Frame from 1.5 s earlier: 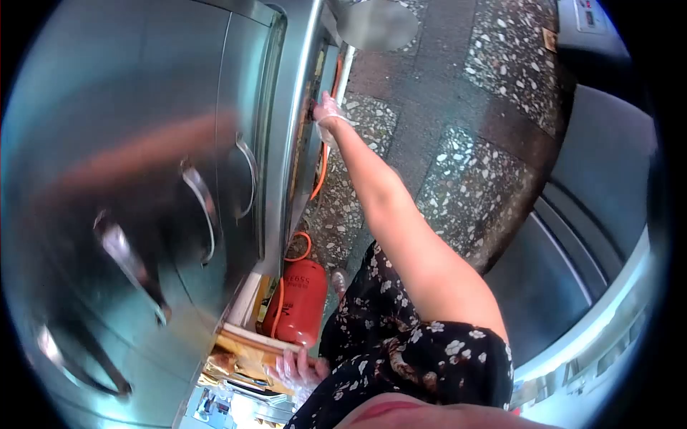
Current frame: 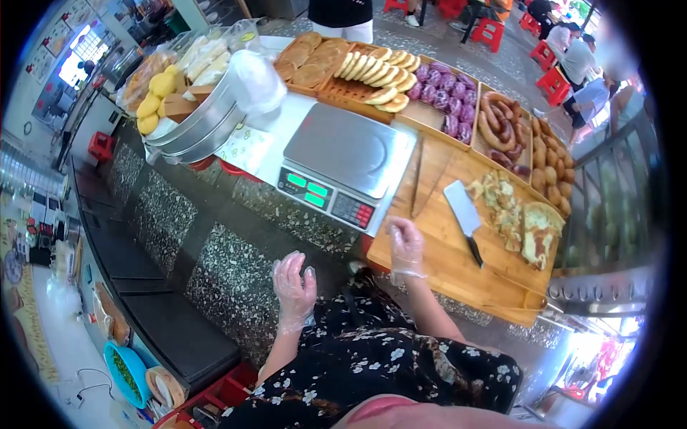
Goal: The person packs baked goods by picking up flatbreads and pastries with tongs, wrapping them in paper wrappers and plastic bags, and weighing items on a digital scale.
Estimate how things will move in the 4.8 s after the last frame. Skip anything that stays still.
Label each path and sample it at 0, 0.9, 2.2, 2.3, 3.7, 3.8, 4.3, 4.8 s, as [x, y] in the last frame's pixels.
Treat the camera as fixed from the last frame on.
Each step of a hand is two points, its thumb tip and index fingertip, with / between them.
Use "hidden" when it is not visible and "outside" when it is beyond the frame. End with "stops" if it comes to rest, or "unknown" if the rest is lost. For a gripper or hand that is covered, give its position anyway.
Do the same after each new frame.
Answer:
clear plastic bag of wrapped food: [261, 51] [261, 51] [260, 53] [260, 54] [245, 38] stops
left hand: [311, 272]/[305, 257] [295, 155]/[301, 143] [255, 62]/[253, 60] [255, 63]/[253, 61] [311, 138]/[319, 111] [314, 133]/[314, 98] [307, 112]/[304, 90] [311, 105]/[323, 105]
right hand: [397, 225]/[396, 221] [360, 144]/[360, 142] [340, 139]/[341, 140] [340, 137]/[342, 139] [321, 162]/[322, 165] [284, 163]/[290, 163] [263, 151]/[270, 156] [271, 146]/[278, 153]

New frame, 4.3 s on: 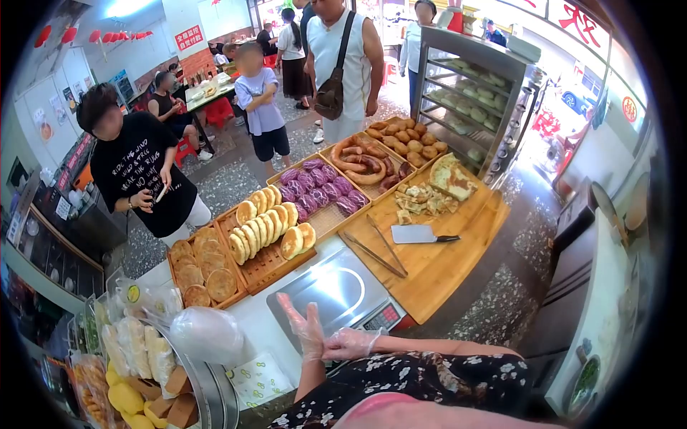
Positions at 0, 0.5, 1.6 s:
left hand: [313, 305]/[280, 295] [305, 299]/[306, 289] [307, 311]/[306, 305]
right hand: [326, 358]/[329, 355] [323, 350]/[328, 347] [337, 330]/[339, 327]

